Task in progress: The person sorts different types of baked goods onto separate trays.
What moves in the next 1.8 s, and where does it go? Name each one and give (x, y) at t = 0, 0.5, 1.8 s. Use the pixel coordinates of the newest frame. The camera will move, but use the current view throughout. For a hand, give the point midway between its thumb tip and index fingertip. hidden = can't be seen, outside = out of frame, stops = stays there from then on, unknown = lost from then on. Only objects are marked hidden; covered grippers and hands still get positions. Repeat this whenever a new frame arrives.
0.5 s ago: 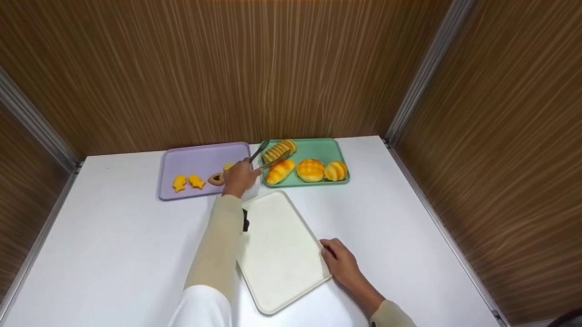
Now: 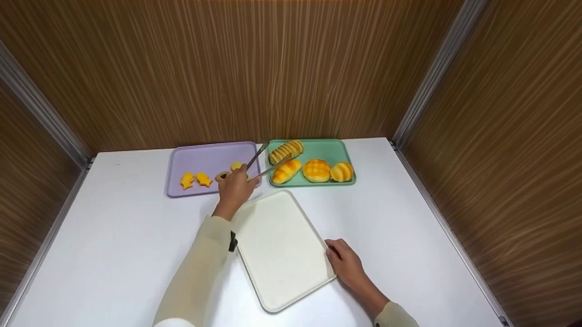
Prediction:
metal tongs: (266, 171) (246, 201) (191, 250)
left hand: (259, 170) (233, 206) (178, 258)

